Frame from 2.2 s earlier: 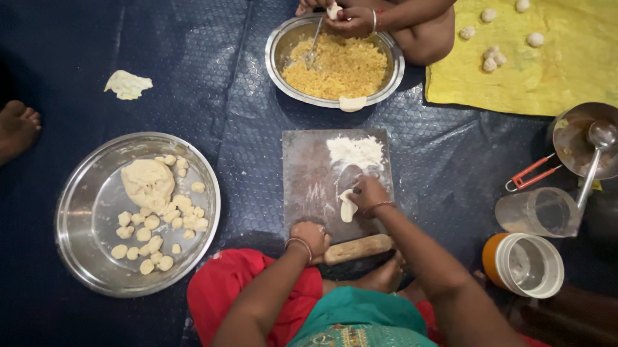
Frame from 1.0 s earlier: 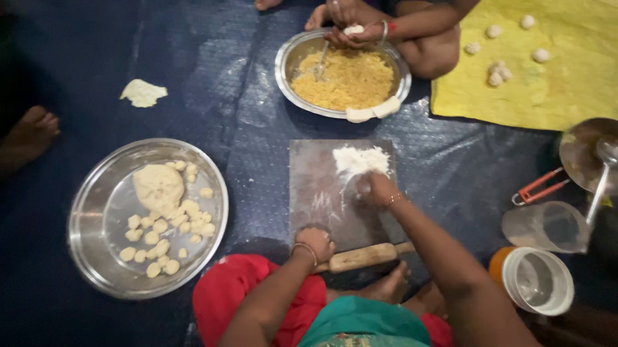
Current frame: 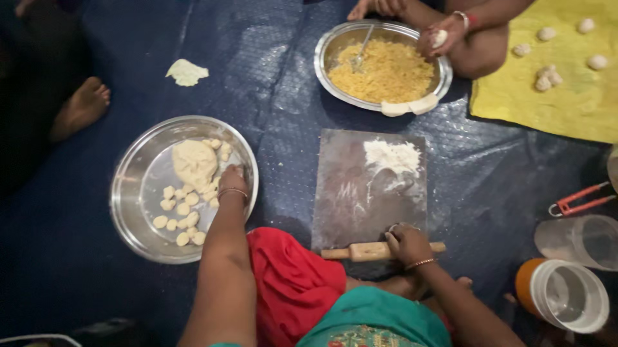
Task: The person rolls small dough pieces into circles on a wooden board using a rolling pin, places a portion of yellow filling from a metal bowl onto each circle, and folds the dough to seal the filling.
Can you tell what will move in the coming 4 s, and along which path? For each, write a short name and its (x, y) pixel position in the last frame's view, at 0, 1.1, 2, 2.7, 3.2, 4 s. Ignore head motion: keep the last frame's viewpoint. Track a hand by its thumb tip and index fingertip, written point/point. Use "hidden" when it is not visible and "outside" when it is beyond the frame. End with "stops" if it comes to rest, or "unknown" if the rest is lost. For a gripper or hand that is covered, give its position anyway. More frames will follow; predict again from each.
round dough piece: hidden (370, 219) (372, 219) (371, 214) (370, 217) (342, 209)
left hand: (241, 170)/(234, 168) (368, 219)/(370, 217) (367, 217)/(367, 213) (369, 211)/(368, 206) (371, 219)/(371, 213) (349, 210)/(349, 205)
right hand: (388, 236)/(391, 236) (379, 229)/(382, 219) (382, 232)/(383, 214) (381, 228)/(382, 212) (385, 227)/(381, 232) (379, 170)/(365, 167)

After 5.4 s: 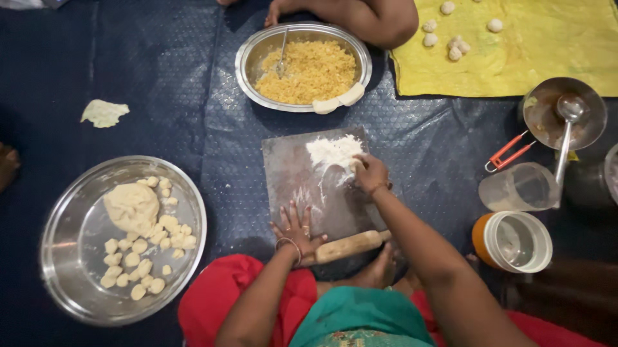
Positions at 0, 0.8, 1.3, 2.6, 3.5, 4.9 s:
wooden rolling pin: (348, 247) (348, 247) (348, 247) (358, 225) (353, 200) (343, 219)
round dough piece: (356, 163) (348, 172) (357, 159) (341, 206) stops
left hand: (326, 240)/(306, 207) (329, 246)/(307, 205) (329, 247)/(306, 206) (331, 227)/(318, 219) (314, 191)/(312, 186) (311, 218)/(306, 227)
right hand: (359, 165)/(356, 158) (363, 166)/(361, 164) (357, 160)/(362, 157) (381, 209)/(391, 214) (381, 197)/(386, 182) (368, 203)/(373, 201)

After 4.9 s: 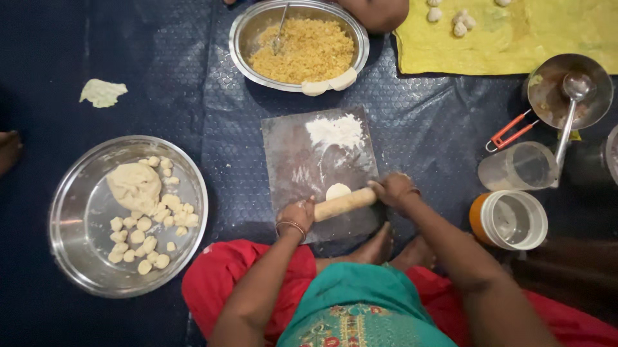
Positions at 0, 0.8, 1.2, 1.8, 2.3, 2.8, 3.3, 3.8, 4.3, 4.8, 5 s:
wooden rolling pin: (345, 203) (343, 188) (342, 211) (348, 222) (346, 195) (345, 194) (347, 215) (348, 217) (349, 195) (351, 200) (347, 209)
left hand: (313, 202)/(308, 211) (306, 165)/(302, 161) (314, 204)/(307, 213) (320, 210)/(313, 218) (311, 182)/(308, 179) (314, 194)/(307, 195) (320, 207)/(309, 214) (323, 208)/(313, 216) (313, 181)/(307, 178) (316, 196)/(311, 194) (315, 204)/(310, 211)
right hand: (371, 187)/(376, 185) (373, 173)/(379, 155) (360, 190)/(358, 168) (330, 187)/(333, 183) (379, 183)/(385, 181) (373, 180)/(379, 165) (337, 178)/(339, 175) (330, 183)/(329, 177) (382, 183)/(390, 179) (384, 185)/(390, 181) (361, 177)/(359, 168)

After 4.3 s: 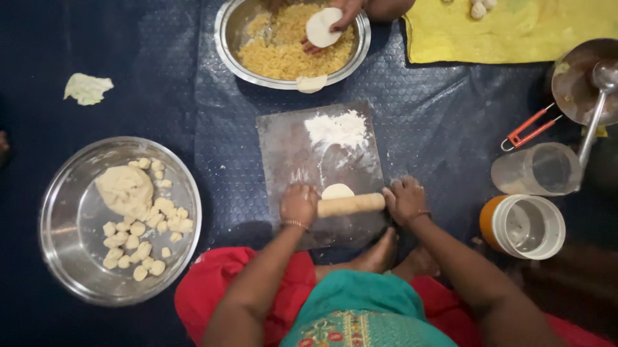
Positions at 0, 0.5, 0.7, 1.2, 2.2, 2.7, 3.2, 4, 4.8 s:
wooden rolling pin: (351, 204) (353, 208) (349, 216) (351, 224) (349, 207) (351, 227) (356, 226) (346, 199) (348, 228)
left hand: (315, 190)/(309, 186) (318, 204)/(313, 202) (318, 212)/(312, 219) (319, 219)/(312, 229) (311, 198)/(306, 195) (319, 221)/(314, 229) (321, 220)/(315, 228) (309, 190)/(305, 188) (310, 218)/(305, 225)
right hand: (385, 190)/(393, 186) (388, 192)/(394, 188) (363, 185)/(361, 175) (332, 185)/(333, 182) (379, 195)/(384, 178) (346, 178)/(346, 174) (361, 189)/(363, 186) (379, 180)/(389, 179) (346, 184)/(344, 177)

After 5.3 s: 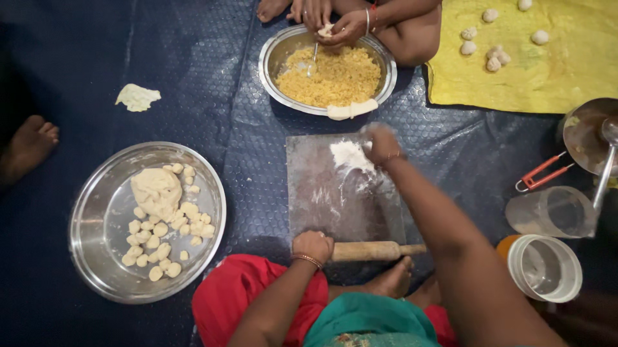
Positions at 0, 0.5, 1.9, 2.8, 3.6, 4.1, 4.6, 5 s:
small dough ball: hidden hidden (286, 198) (331, 224) (330, 225) (329, 228) (327, 226) (291, 216)
small dough scrap: hidden hidden hidden hidden hidden hidden (345, 231) (366, 207)
left hand: (328, 236)/(320, 243) (323, 236)/(322, 236) (284, 198)/(281, 190) (328, 218)/(332, 213) (330, 224)/(329, 217) (332, 227)/(331, 222) (331, 227)/(332, 222) (289, 213)/(293, 203)
right hand: (361, 147)/(361, 135) (354, 257)/(355, 231) (342, 238)/(348, 211) (335, 232)/(333, 216) (337, 237)/(337, 218) (338, 236)/(338, 226) (340, 235)/(348, 228) (367, 200)/(363, 204)

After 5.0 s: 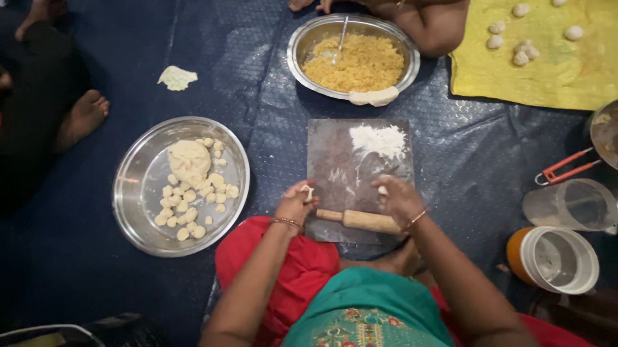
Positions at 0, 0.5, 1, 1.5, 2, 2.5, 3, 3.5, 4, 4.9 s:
wooden rolling pin: (373, 223) (373, 223) (373, 223) (373, 223) (373, 223) (373, 223) (373, 223) (373, 223) (375, 227) (379, 237)
small dough ball: (309, 194) (317, 196) (330, 199) (334, 202) (341, 199) (378, 195) (385, 185) (392, 175) (386, 186) (374, 208)
small dough scrap: (382, 191) (271, 161) (288, 178) stops
left hand: (307, 190)/(311, 182) (313, 192)/(319, 190) (329, 202)/(335, 192) (335, 198)/(343, 194) (343, 196)/(344, 184) (311, 177)/(309, 161) (265, 182)/(271, 178) (203, 225)/(200, 218) (342, 222)/(342, 214) (357, 246)/(341, 235)
right hand: (383, 183)/(379, 187) (324, 154)/(315, 139) (343, 199)/(340, 194) (344, 197)/(345, 194) (358, 186)/(352, 184) (381, 193)/(376, 188) (385, 171)/(389, 172) (397, 174)/(398, 163) (393, 161)/(395, 157) (381, 206)/(383, 205)

